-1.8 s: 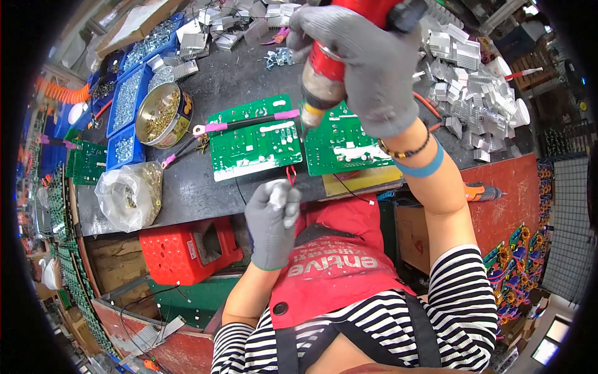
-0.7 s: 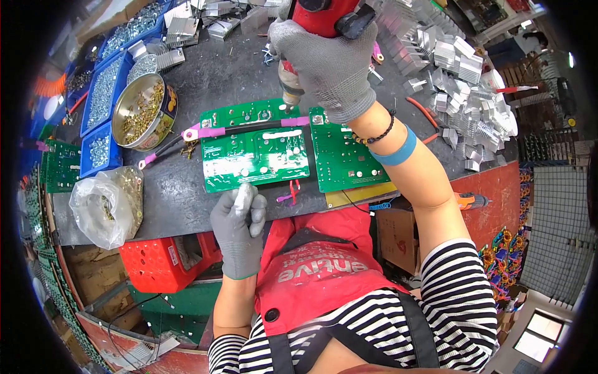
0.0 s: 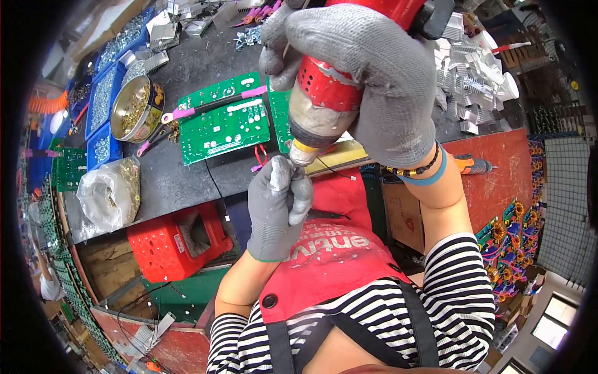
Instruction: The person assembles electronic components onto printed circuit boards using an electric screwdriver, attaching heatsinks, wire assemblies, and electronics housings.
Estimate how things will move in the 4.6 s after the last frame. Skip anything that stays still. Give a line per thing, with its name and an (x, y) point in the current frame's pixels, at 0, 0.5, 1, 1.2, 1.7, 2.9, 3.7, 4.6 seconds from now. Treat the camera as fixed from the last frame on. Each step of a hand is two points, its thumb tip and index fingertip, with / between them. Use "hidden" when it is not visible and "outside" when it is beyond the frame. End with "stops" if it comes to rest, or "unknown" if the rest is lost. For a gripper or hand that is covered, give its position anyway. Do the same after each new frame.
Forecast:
red power screwdriver: (332, 82) (405, 97) (448, 47) (427, 22) (408, 24) outside outside outside
green circuit board with pink-tipped cable: (223, 119) (223, 119) (223, 119) (223, 119) (223, 119) (223, 119) (223, 119) (164, 143)
green circuit board with pink-tipped cable: (283, 120) (283, 120) (283, 120) (283, 120) (283, 120) (283, 120) (293, 108) (320, 126)
left hand: (270, 157)/(294, 175) (268, 158)/(301, 175) (288, 168)/(301, 162) (281, 169)/(284, 156) (275, 144)/(286, 147) (63, 133)/(88, 109) (109, 62)/(110, 63) (82, 97)/(95, 97)
right hand: (318, 6)/outside (323, 69)/(301, 59) outside outside outside outside (278, 112)/(264, 67) (368, 69)/(375, 53)

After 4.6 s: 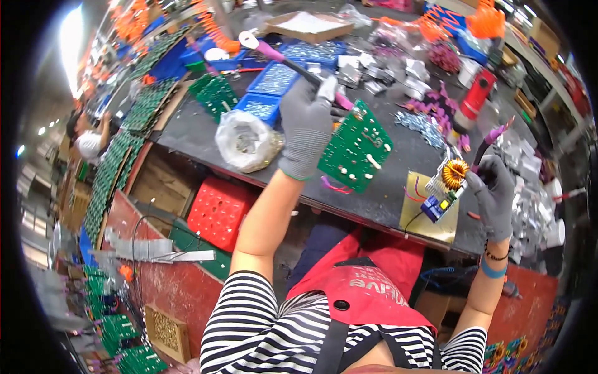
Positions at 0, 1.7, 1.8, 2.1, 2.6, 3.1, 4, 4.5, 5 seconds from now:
green circuit board with copper coil: hidden (494, 372) (494, 372) (494, 372) (484, 344) (485, 344) (366, 170) (377, 176) (384, 178)
green circuit board with copper coil: hidden outside outside outside outside outside (443, 197) (449, 204) (449, 204)
left hand: (334, 77)/(335, 85) (165, 88)/(163, 79) (256, 46)/(254, 33) (433, 202)/(440, 196) (471, 282)/(479, 279) (485, 330)/(496, 318) (356, 170)/(347, 157) (368, 178)/(359, 158) (384, 186)/(379, 163)
right hand: (471, 175)/(477, 168) (315, 152)/(331, 113) (435, 197)/(460, 174) (508, 335)/(514, 337) (489, 331)/(494, 324) outside (428, 215)/(426, 209) (562, 297)/(572, 292) unknown

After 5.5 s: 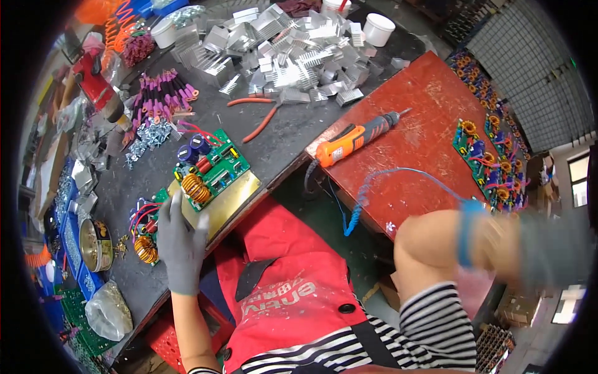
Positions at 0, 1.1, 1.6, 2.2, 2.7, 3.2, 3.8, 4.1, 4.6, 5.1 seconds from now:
orange and grey electric screwdriver: (358, 138) (317, 198) (311, 199) (306, 207) (303, 207) (296, 211) (293, 216) (292, 218) (291, 230) (282, 255)
finned aluminium heatsink: hidden hidden (214, 64) (226, 135) (220, 133) stops
screw with metal clamp plate: hidden hidden hidden hidden hidden hidden hidden (180, 149) (169, 163) (192, 194)
left hand: (200, 216)/(176, 191) (213, 87)/(216, 60) (221, 67)/(211, 56) (230, 136)/(233, 115) (172, 109)/(173, 92) (169, 139)/(168, 132) (164, 143)/(167, 133) (179, 150)/(174, 141) (171, 165)/(165, 157) (190, 197)/(187, 176)
right hand: (420, 69)/(445, 66) (316, 234)/(308, 189) (312, 239)/(303, 196) (311, 246)/(300, 202) (311, 245)/(300, 205) (307, 250)/(294, 204) (307, 255)/(290, 211) (306, 257)/(288, 214) (313, 267)/(289, 227) (318, 287)/(287, 252)

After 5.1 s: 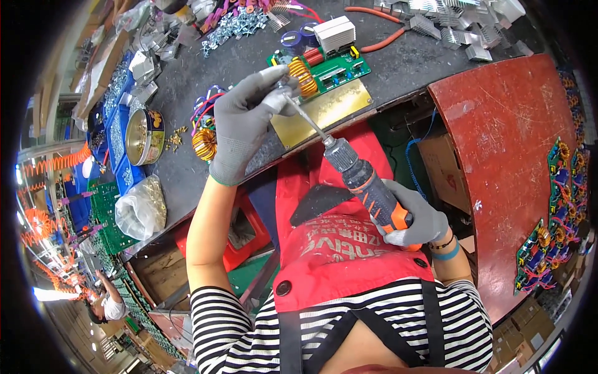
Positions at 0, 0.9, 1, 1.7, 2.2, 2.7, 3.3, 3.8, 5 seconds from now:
orange and grey electric screwdriver: (371, 192) (377, 181) (377, 183) (377, 182) (382, 175) (401, 172) (396, 168) (401, 170) (384, 157)
screw with metal clamp plate: (285, 92) (303, 83) (305, 85) (313, 73) (333, 73) (363, 53) (358, 47) (369, 47) (338, 52)
left hand: (282, 94)/(284, 69) (295, 89)/(300, 65) (302, 92)/(309, 69) (313, 80)/(317, 61) (328, 88)/(332, 61) (331, 42)/(329, 17) (322, 48)/(336, 16) (333, 41)/(331, 18) (331, 39)/(333, 20)
right hand: (391, 240)/(372, 188) (393, 221)/(393, 167) (393, 230)/(388, 177) (390, 230)/(389, 184) (389, 224)/(396, 176) (398, 214)/(398, 173) (395, 212)/(400, 165) (400, 215)/(402, 171) (380, 194)/(385, 149)

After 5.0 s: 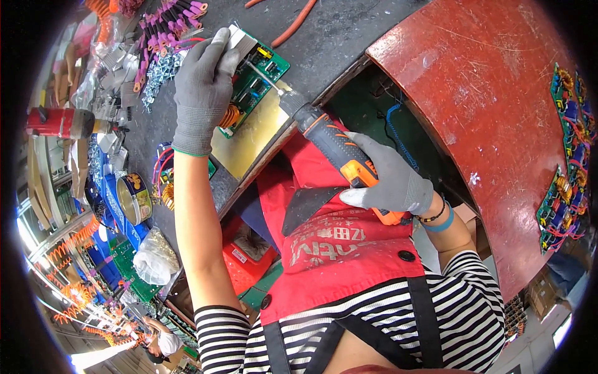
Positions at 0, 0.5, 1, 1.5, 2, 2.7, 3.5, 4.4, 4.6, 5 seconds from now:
orange and grey electric screwdriver: (341, 154) (336, 151) (339, 146) (337, 152) (341, 161) (312, 198) (315, 195) (361, 149) (344, 151) (338, 157)
screw with metal clamp plate: hidden hidden hidden hidden hidden (189, 150) (194, 148) (272, 40) (249, 57) (247, 58)
left hand: (233, 53)/(227, 33) (238, 68)/(227, 35) (237, 68)/(228, 35) (242, 66)/(228, 36) (183, 63)/(182, 57) (182, 153)/(172, 138) (198, 158)/(188, 140) (124, 112)/(126, 117) (118, 99)/(112, 98) (123, 107)/(117, 103)
right hand: (344, 200)/(344, 142) (340, 200)/(343, 141) (350, 187)/(348, 125) (364, 177)/(323, 150) (355, 208)/(336, 157) (350, 244)/(314, 198) (351, 249)/(318, 185) (368, 202)/(359, 139) (355, 204)/(344, 137) (351, 207)/(338, 156)

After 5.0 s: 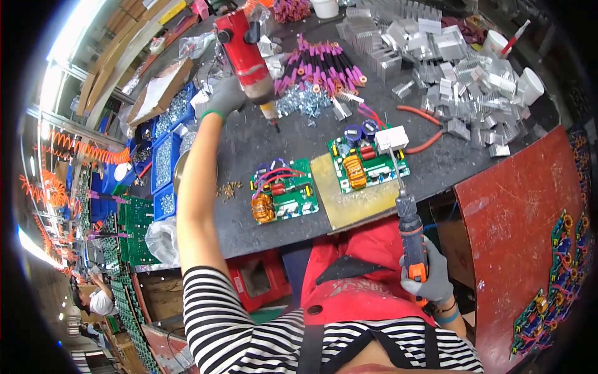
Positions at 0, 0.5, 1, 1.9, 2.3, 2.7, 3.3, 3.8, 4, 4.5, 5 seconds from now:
orange and grey electric screwdriver: (412, 243) (414, 247) (431, 256) (423, 256) (421, 255) (420, 255) (407, 263) (402, 260) (399, 258) stops
finned aluminium heatsink: hidden (259, 153) (388, 162) (380, 161) (380, 160) (377, 160) (380, 158) (381, 160) (380, 159) stops
screw with metal clamp plate: (390, 147) (393, 142) (431, 146) (419, 149) (416, 150) (413, 152) (388, 173) (381, 173) stops
left hand: (247, 93)/(242, 84) (268, 170)/(247, 142) (380, 174)/(391, 153) (375, 169)/(383, 149) (374, 169)/(382, 147) (374, 172)/(383, 147) (375, 167)/(377, 146) (377, 166)/(380, 145) (375, 165)/(379, 146) (374, 174)/(384, 147) (373, 172)/(378, 146)
right hand: (405, 279)/(412, 242) (405, 283)/(414, 238) (418, 289)/(433, 246) (410, 293)/(428, 247) (410, 291)/(428, 247) (410, 291)/(423, 248) (402, 299)/(411, 255) (396, 293)/(406, 250) (394, 291)/(405, 248) (387, 292)/(408, 248) (393, 291)/(408, 248)

